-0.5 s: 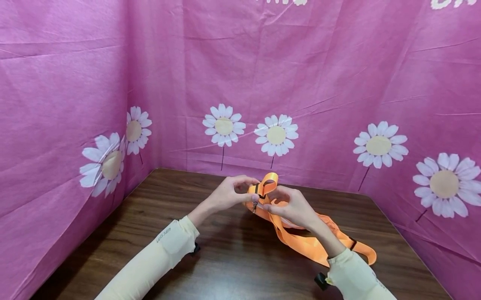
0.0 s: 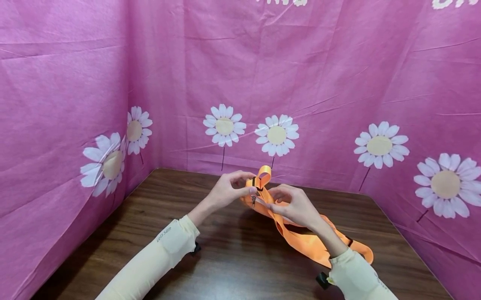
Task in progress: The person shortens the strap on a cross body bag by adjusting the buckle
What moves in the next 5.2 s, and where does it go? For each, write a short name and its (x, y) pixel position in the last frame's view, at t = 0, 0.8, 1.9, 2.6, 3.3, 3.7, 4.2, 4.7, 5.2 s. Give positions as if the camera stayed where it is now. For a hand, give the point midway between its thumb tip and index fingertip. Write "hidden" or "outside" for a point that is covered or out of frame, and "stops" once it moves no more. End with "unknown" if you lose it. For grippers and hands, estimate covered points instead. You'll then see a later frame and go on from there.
left hand: (260, 184) (244, 166) (265, 186) (263, 193) (264, 196) (264, 195) (260, 203) (261, 201) (264, 198)
right hand: (272, 203) (284, 203) (274, 193) (273, 194) (271, 197) (273, 195) (270, 200) stops

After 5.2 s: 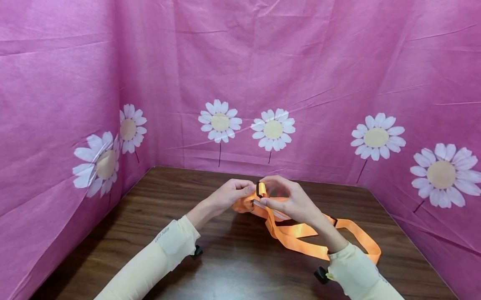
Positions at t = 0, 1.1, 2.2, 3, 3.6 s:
orange cross body bag with strap: (265, 211) (267, 208) (259, 204) (257, 201) (254, 197)
left hand: (260, 194) (266, 191) (260, 182) (257, 178) (246, 166)

